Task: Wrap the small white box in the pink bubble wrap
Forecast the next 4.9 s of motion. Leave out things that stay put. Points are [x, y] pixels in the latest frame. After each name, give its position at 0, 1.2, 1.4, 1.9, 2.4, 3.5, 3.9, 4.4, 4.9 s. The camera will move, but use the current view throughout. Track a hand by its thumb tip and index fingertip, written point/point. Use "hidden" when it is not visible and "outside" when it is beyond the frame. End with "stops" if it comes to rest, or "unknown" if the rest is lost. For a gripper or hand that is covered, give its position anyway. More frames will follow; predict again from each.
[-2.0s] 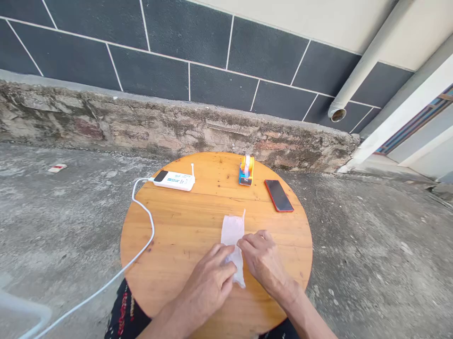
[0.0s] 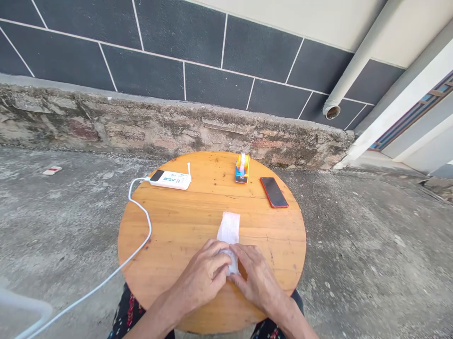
pink bubble wrap sheet: [229, 240] [227, 253] [227, 252] [228, 246] [228, 245] [227, 248] [224, 252] stops
small white box with red logo: [229, 260] [228, 264] [227, 264] [228, 245] [228, 245] [226, 247] [223, 251] stops
left hand: [223, 264]/[231, 274] [225, 265]/[231, 264] [224, 260]/[229, 263] [224, 251]/[226, 234] [222, 239]/[223, 238] [217, 251]/[221, 236] [218, 261]/[225, 251] stops
right hand: [235, 273]/[227, 251] [228, 288]/[229, 250] [230, 279]/[227, 254] [228, 255]/[228, 248] [233, 241]/[234, 234] [231, 240]/[225, 242] [240, 229]/[236, 232] [226, 226]/[223, 228] [219, 223]/[225, 230]

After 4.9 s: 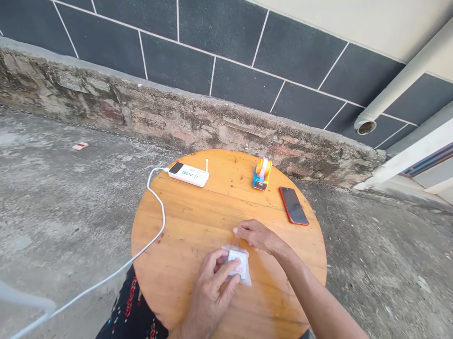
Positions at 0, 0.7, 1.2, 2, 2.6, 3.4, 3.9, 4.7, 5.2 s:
right hand: [235, 231]/[240, 240] [244, 229]/[243, 236] [239, 229]/[239, 240] [243, 242]/[233, 242] [240, 236]/[234, 236] [243, 246]/[236, 245] [240, 247]/[233, 249] [251, 244]/[239, 242] [251, 288]/[255, 250]

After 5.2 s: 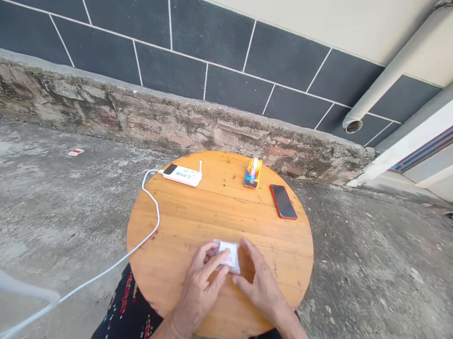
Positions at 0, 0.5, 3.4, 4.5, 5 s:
small white box with red logo: [228, 254] [228, 250] [231, 244] stops
left hand: [222, 266]/[230, 253] [219, 262]/[222, 254] [229, 299]/[243, 317] unknown
right hand: [240, 278]/[245, 243] [234, 264]/[242, 239] [259, 218]/[263, 211] unknown

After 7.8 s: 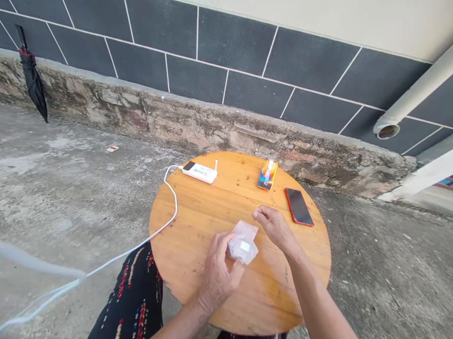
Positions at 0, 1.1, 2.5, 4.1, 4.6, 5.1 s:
pink bubble wrap sheet: [243, 243] [242, 244] [245, 238] [241, 233] stops
left hand: [238, 259]/[239, 238] [237, 259]/[239, 250] [238, 234]/[234, 229] [216, 212]/[218, 212] [217, 214]/[220, 213] [219, 216]/[222, 215]
right hand: [255, 213]/[256, 221] [247, 222]/[253, 225] [271, 226]/[268, 235] unknown

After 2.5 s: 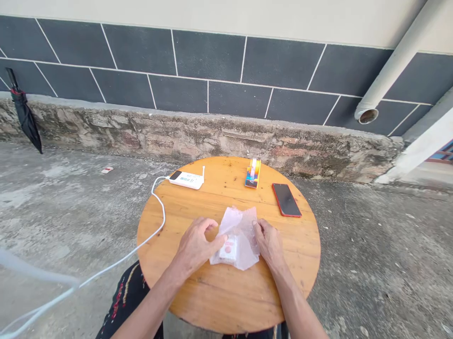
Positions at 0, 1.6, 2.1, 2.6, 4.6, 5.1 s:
pink bubble wrap sheet: [236, 239] [232, 235] [233, 235] [231, 234] [224, 258] [224, 258]
left hand: [220, 234]/[217, 229] [201, 216]/[204, 216] [202, 218]/[205, 216] [202, 219]/[206, 218] unknown

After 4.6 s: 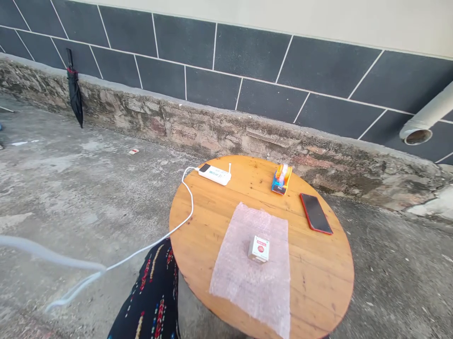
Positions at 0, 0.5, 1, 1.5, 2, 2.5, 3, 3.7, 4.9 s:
pink bubble wrap sheet: [253, 264] [253, 264] [253, 264] [254, 261] [257, 241] [255, 240] [256, 241] stops
small white box with red logo: [259, 250] [259, 250] [259, 250] [306, 248] [315, 258] [315, 258] [316, 258] [263, 232] [258, 236]

